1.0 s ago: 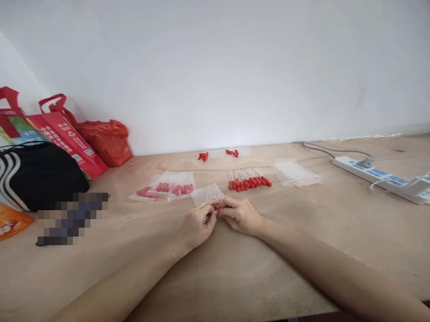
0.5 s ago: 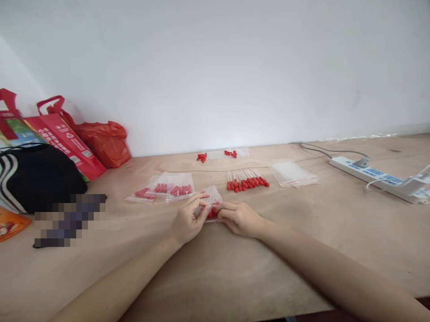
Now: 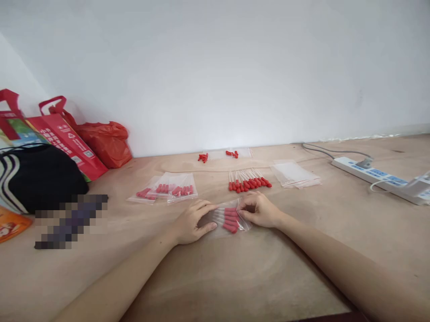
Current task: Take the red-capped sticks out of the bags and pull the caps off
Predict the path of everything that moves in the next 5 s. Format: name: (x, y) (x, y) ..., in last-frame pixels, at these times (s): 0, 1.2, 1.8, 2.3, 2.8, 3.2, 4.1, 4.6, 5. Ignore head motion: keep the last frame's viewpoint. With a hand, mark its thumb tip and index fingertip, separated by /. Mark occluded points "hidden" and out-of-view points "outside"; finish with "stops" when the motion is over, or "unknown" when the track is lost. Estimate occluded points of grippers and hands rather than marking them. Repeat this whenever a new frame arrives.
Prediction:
bunch of red-capped sticks: (226, 224) (227, 215) (236, 207) (239, 203) (256, 175) (225, 180) (226, 185) stops
left hand: (216, 223)/(220, 208) (216, 217)/(218, 210) (215, 217)/(215, 210) (213, 217)/(214, 210) (213, 215)/(215, 207) (216, 178)/(218, 181) (223, 187)/(220, 184) (221, 183)/(219, 182) (217, 215)/(221, 201)
right hand: (240, 213)/(240, 216) (237, 222)/(237, 208) (241, 213)/(234, 205) (248, 202)/(244, 198) (263, 176)/(262, 173) (227, 182)/(222, 179) (246, 206)/(244, 206) (240, 208)/(239, 209) (238, 211)/(239, 209)

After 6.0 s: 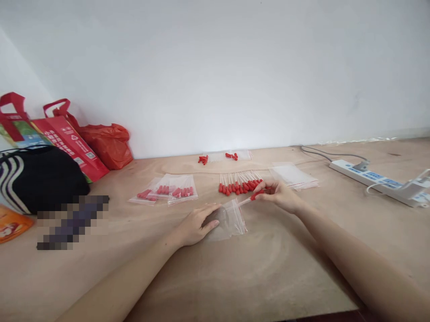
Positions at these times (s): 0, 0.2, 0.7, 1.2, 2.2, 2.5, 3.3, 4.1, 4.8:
clear zip bag: (223, 222) (223, 223) (223, 224) (222, 225) (231, 212) (281, 164) (289, 173) stops
clear zip bag: (183, 187) (183, 187) (183, 187) (183, 187) (183, 187) (185, 186) (184, 188) (202, 209) (203, 209)
pair of red-capped sticks: (250, 199) (262, 174) (234, 179) (234, 185) (235, 185) (235, 185) (235, 185) hidden hidden
bunch of red-capped sticks: (187, 191) (187, 191) (187, 191) (187, 191) hidden hidden (191, 193) (210, 212) (211, 213)
right hand: (257, 198)/(257, 194) (269, 174)/(272, 174) (231, 180)/(231, 181) (227, 187)/(231, 186) (244, 198)/(252, 201) (294, 168)/(305, 165) (242, 206)/(241, 205) (232, 218)/(227, 213) (223, 220)/(222, 221)

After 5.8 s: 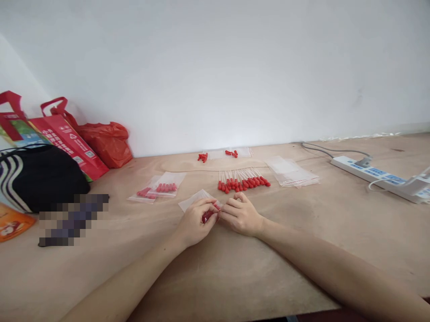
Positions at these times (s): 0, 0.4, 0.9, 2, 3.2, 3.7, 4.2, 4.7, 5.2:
clear zip bag: (199, 206) (199, 204) (210, 215) (217, 216) (222, 215) (221, 215) (219, 216) (213, 218) (213, 218)
bunch of red-capped sticks: (208, 214) (208, 215) (208, 217) (219, 216) (234, 209) (240, 211) (252, 198) (246, 166) (217, 181)
left hand: (214, 214)/(217, 217) (211, 212)/(216, 214) (203, 211)/(210, 201) (212, 219)/(214, 206) (211, 218)/(213, 209) (210, 218)/(212, 208) (209, 218)/(212, 208) (206, 192)/(205, 187) (217, 177)/(218, 181)
right hand: (222, 213)/(222, 218) (219, 217)/(222, 221) (228, 223)/(224, 225) (229, 230)/(227, 212) (243, 214)/(241, 205) (249, 218)/(246, 210) (263, 203)/(260, 197) (246, 169)/(248, 166) (214, 184)/(218, 182)

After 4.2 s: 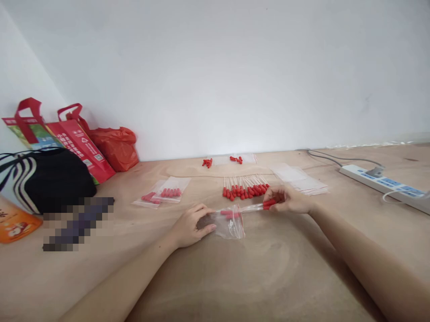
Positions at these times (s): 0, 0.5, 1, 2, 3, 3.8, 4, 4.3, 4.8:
clear zip bag: (224, 224) (218, 225) (218, 225) (222, 225) (224, 226) (214, 229) (214, 229) (214, 230) (216, 232)
bunch of red-capped sticks: (259, 206) (253, 172) (222, 187) stops
pair of red-capped sticks: (225, 214) (223, 215) (223, 215) (226, 216) (245, 215) (249, 181) (249, 184) stops
left hand: (214, 225)/(217, 215) (211, 198)/(210, 192) (222, 182)/(224, 187) (219, 229)/(224, 211) (218, 230)/(222, 212) (227, 253)/(237, 233) (226, 255)/(236, 232) (222, 245)/(233, 228) (221, 248)/(228, 230)
right hand: (271, 212)/(267, 206) (253, 175)/(254, 173) (220, 190)/(223, 188) (232, 224)/(232, 223) (252, 220)/(252, 215) (248, 184)/(246, 183) (244, 188)/(247, 188) (250, 212)/(249, 213) (241, 223)/(236, 226)

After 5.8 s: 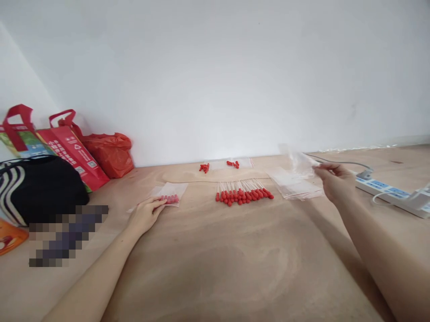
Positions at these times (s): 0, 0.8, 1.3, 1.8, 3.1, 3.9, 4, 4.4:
clear zip bag: (297, 165) (295, 184) stops
clear zip bag: (169, 194) (198, 222) (206, 226) (206, 228) (212, 225) (217, 232) (219, 231) (220, 228)
bunch of red-capped sticks: (169, 199) (200, 229) (211, 234) (213, 235) (214, 234) (221, 240) (221, 237) (224, 231)
pair of red-capped sticks: hidden (206, 223) (213, 227) (215, 227) hidden (223, 225) (223, 224) (224, 221)
left hand: (166, 205)/(168, 203) (206, 237)/(202, 245) (214, 251)/(209, 252) (218, 247)/(212, 250) (208, 224)/(210, 231) (214, 246)/(222, 222) (215, 243)/(221, 222) (218, 240)/(222, 222)
right hand: (314, 170)/(319, 170) (226, 240)/(218, 233) (224, 239)/(220, 242) (224, 237)/(224, 242) (227, 237)/(226, 241) (234, 232)/(232, 229) (234, 237)/(232, 229) (237, 240)/(228, 230)

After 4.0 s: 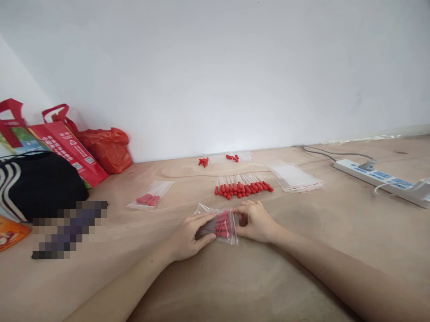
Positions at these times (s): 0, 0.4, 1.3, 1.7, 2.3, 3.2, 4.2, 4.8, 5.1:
bunch of red-capped sticks: (219, 230) (222, 224) (228, 218) (237, 212) (253, 179) (213, 191) stops
pair of red-capped sticks: (221, 217) (222, 214) (222, 217) (220, 217) (220, 225) (220, 225) (221, 223) (224, 222) (236, 221)
left hand: (214, 236)/(220, 215) (216, 232)/(221, 215) (216, 231)/(221, 218) (215, 232)/(221, 217) (206, 206)/(209, 203) (212, 189)/(210, 186) (219, 240)/(223, 215) (219, 239)/(220, 209) (218, 238)/(221, 216)
right hand: (232, 230)/(231, 221) (235, 232)/(227, 223) (230, 230)/(230, 223) (241, 216)/(243, 209) (259, 177)/(262, 177) (219, 192)/(217, 191) (229, 229)/(230, 223) (223, 230)/(229, 221) (239, 229)/(244, 219)

